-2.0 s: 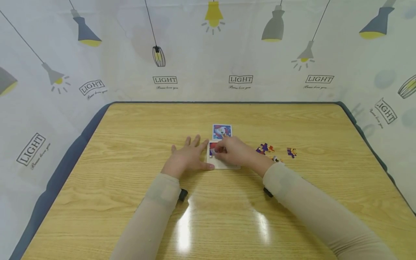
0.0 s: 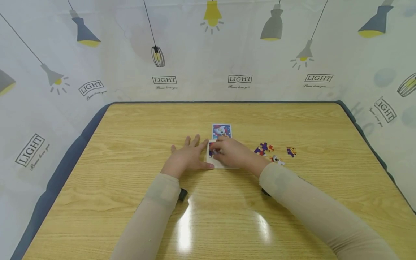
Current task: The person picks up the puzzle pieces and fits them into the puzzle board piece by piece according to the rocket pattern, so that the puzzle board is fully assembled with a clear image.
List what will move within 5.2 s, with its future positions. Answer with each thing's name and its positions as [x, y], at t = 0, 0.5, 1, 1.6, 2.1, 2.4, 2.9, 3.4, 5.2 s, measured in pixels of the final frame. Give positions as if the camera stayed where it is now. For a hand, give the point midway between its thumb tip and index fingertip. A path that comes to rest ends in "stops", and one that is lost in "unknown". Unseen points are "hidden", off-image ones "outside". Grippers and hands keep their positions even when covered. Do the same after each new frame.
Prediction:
white puzzle piece with black spot: [277, 160] [277, 160] [277, 160] [277, 160] [277, 159] [282, 162] [283, 160] [281, 158] [259, 144]
right hand: [211, 153] [211, 152] [242, 132] [270, 147] [272, 158] [276, 160] [277, 160] [279, 157] [254, 145]

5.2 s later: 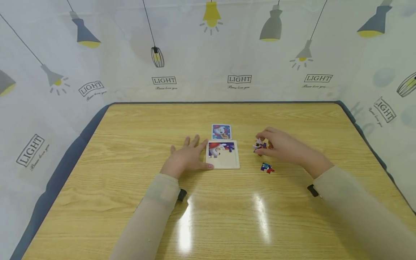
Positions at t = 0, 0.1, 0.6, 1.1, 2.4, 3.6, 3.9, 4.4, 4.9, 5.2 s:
white puzzle piece with black spot: [259, 144] [249, 144] [224, 149] [221, 152] stops
right hand: [254, 145] [245, 145] [221, 149] [220, 153] [219, 153] [219, 154] [222, 148] [264, 129] [280, 143] [284, 148]

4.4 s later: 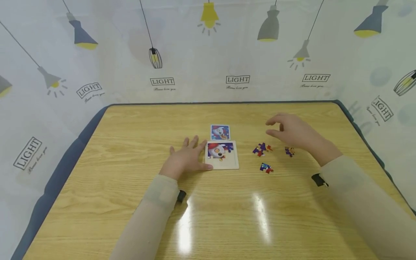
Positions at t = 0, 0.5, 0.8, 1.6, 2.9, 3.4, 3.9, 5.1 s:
yellow and purple patterned puzzle piece: [290, 152] [290, 152] [289, 151] [286, 159] stops
right hand: [263, 129] [279, 143] [283, 147] [284, 155] [276, 156] [260, 146] [262, 146] [256, 149]

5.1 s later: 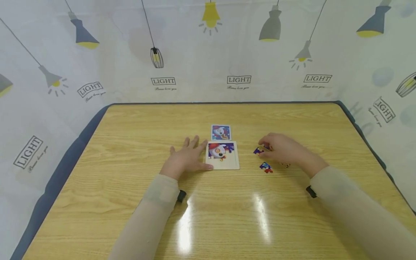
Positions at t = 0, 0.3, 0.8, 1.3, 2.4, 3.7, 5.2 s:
purple and orange puzzle piece: [267, 147] [265, 147] [268, 144] [269, 145] hidden hidden [276, 149]
purple and red puzzle piece: [259, 151] [259, 151] [259, 151] [259, 151] [259, 152] [255, 155] [230, 151]
right hand: [257, 149] [255, 150] [264, 144] [263, 144] [260, 149] [255, 154] [232, 151]

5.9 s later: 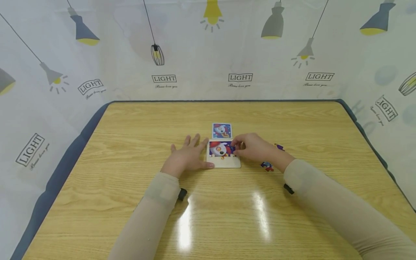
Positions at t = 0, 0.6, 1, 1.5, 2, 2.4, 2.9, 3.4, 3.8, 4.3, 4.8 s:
light blue and red puzzle piece: [267, 166] [267, 166] [267, 166] [267, 166] [267, 166] [267, 166] [264, 165] [262, 168] [258, 169] [244, 162] [219, 156]
right hand: [231, 150] [229, 152] [240, 143] [267, 143] [278, 149] [272, 149] [260, 166] [260, 168] [255, 168] [242, 162] [220, 156]

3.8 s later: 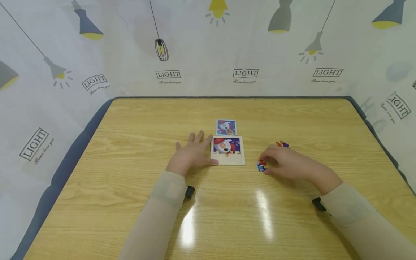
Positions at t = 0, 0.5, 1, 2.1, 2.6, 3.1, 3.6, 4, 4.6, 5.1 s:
light blue and red puzzle piece: [263, 166] [249, 160] [224, 153] [217, 157] stops
right hand: [259, 165] [247, 160] [224, 153] [218, 156] [236, 141] [264, 133] [286, 151] [284, 146] [273, 143] [276, 141]

